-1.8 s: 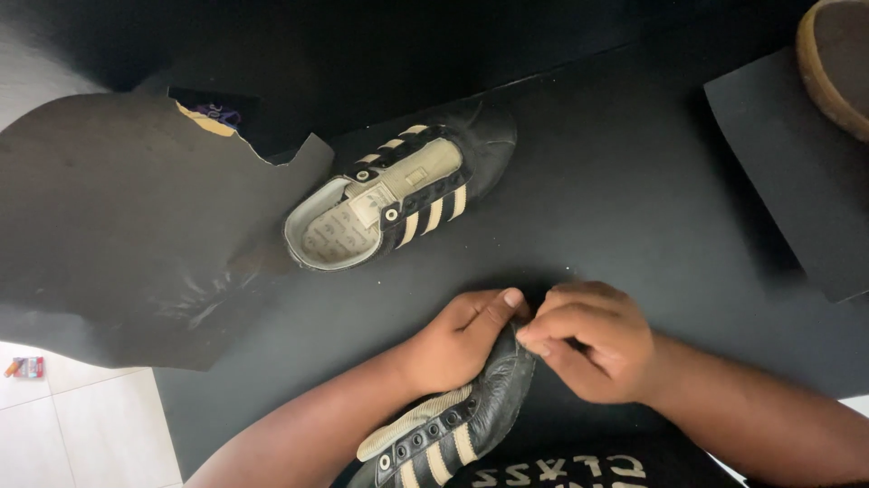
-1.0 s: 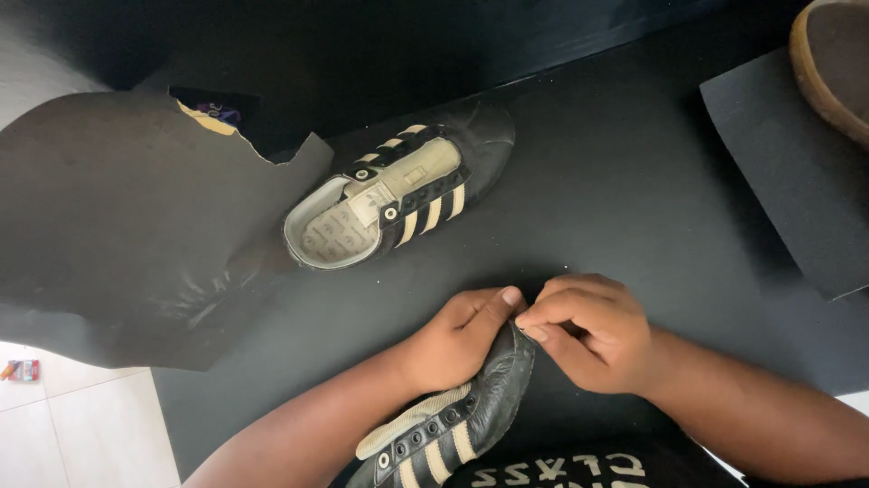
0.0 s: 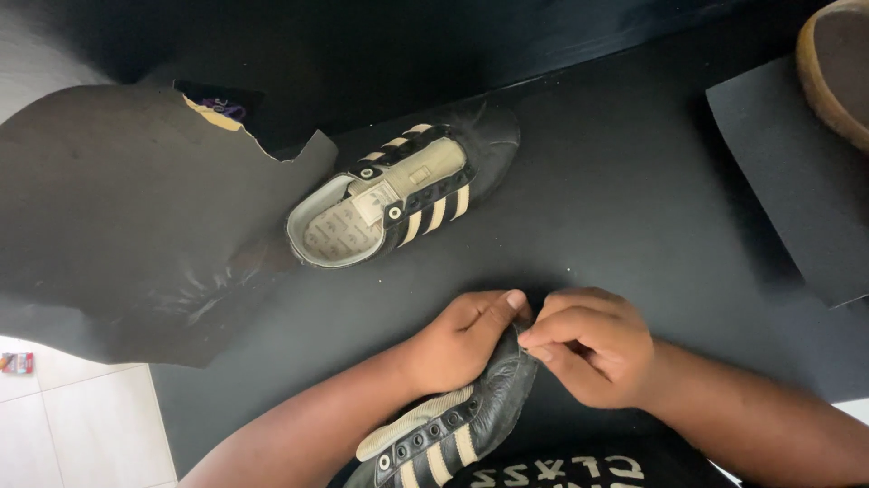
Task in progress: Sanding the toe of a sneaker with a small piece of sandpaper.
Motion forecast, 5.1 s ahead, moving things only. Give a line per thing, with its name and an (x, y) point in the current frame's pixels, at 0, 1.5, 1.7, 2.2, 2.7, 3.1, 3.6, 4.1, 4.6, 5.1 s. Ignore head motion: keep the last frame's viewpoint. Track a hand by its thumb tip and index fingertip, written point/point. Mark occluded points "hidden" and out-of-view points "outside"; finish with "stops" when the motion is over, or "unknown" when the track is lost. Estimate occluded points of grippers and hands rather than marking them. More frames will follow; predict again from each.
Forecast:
small piece of sandpaper: (523, 347) hidden hidden hidden (547, 336) (533, 341) (526, 352) (520, 351) (526, 342) (525, 367)
left hand: (519, 292)/(533, 340) (517, 291)/(541, 337) (518, 287)/(541, 336) (518, 287)/(528, 341) (512, 284)/(535, 328) (508, 282)/(531, 330) (505, 283)/(531, 331) (509, 286)/(536, 327) stops
right hand: (537, 342)/(527, 340) outside outside outside (558, 337)/(550, 319) (552, 336)/(540, 331) (537, 343)/(527, 340) (533, 356)/(518, 349) (538, 346)/(524, 346) (544, 371)/(532, 361)

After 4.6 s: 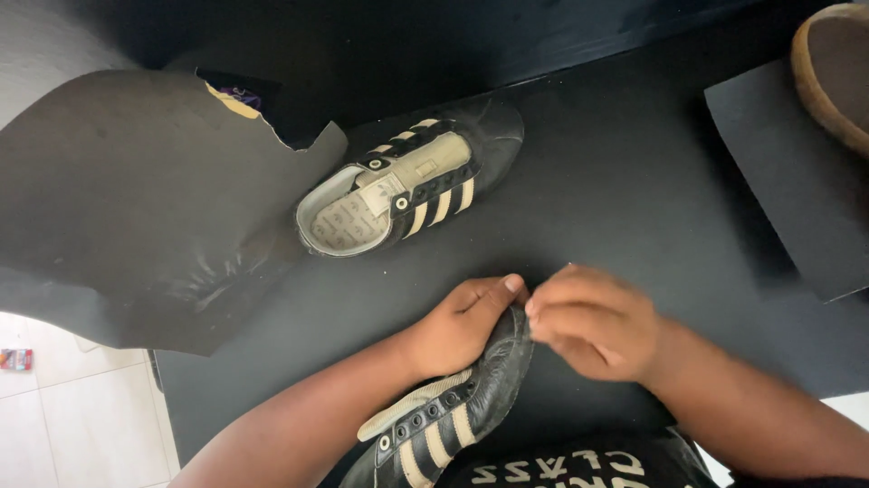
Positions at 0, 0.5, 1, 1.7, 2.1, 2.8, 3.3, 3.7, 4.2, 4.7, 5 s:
small piece of sandpaper: (530, 325) (528, 350) (532, 327) (530, 329) (526, 348) (528, 349) (530, 331) (530, 329) (526, 357) (528, 337) (529, 333)
right hand: (542, 329)/(528, 329) (547, 353)/(535, 344) (549, 342)/(537, 332) (543, 336)/(531, 333) (538, 346)/(527, 346) (541, 353)/(535, 343) (543, 337)/(536, 329) (544, 336)/(534, 335) (539, 358)/(535, 351) (539, 340)/(536, 333) (537, 339)/(536, 333)

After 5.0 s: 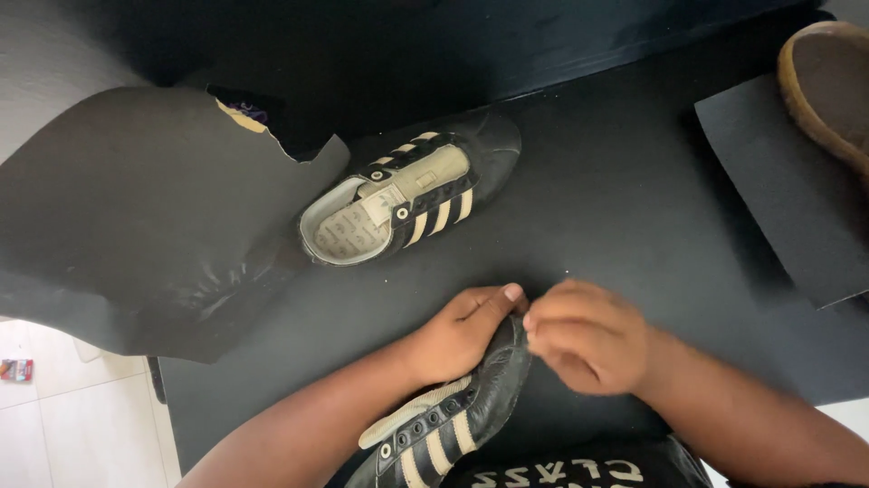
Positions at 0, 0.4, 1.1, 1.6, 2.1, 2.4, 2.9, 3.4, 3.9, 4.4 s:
small piece of sandpaper: (528, 339) (531, 328) (530, 322) (528, 347) (534, 328) (533, 336) (531, 335) (531, 349) (530, 320) (528, 330)
right hand: (536, 345)/(535, 339) (540, 334)/(529, 333) (538, 324)/(526, 328) (543, 343)/(534, 340) (546, 333)/(540, 331) (545, 339)/(535, 339) (544, 338)/(533, 340) (546, 348)/(538, 344) (540, 318)/(528, 326) (540, 328)/(530, 336)

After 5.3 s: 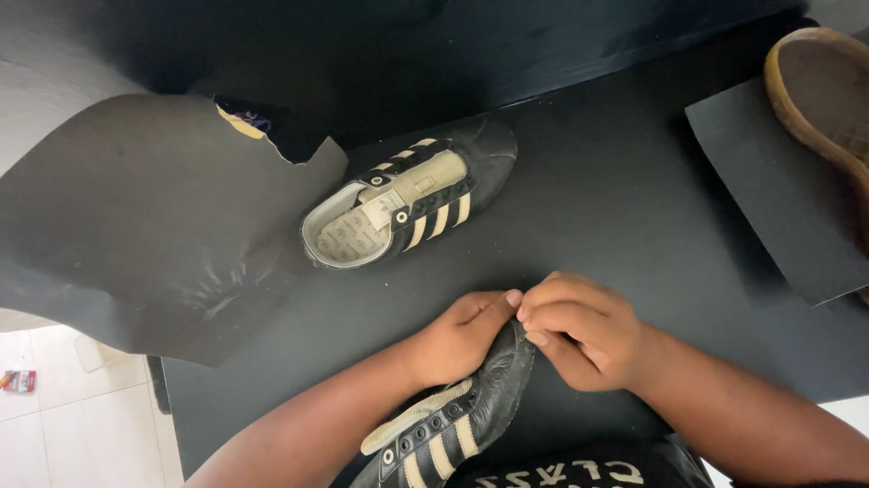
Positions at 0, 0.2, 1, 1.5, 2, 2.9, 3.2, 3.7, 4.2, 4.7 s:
black sneaker upper with white stripes: (437, 443) (438, 445) (438, 446) (437, 444) (437, 441) (433, 436) (427, 409) (425, 396) (452, 391) (467, 380)
small piece of sandpaper: (524, 328) (527, 341) (527, 338) (526, 336) (525, 332) (530, 288) (537, 255) (530, 244) (522, 231) (521, 250)
left hand: (518, 293)/(511, 336) (519, 294)/(520, 337) (519, 294)/(520, 336) (518, 293)/(520, 337) (518, 292)/(517, 337) (508, 279)/(528, 321) (487, 253)/(508, 289) (469, 224)/(493, 279) (510, 229)/(502, 251) (491, 222)/(505, 242)
right hand: (537, 331)/(528, 329) (539, 339)/(532, 338) (540, 337)/(532, 334) (541, 339)/(533, 338) (538, 331)/(530, 329) (536, 278)/(534, 281) (550, 244)/(545, 253) (541, 234)/(540, 244) (536, 226)/(533, 238) (528, 242)/(525, 250)

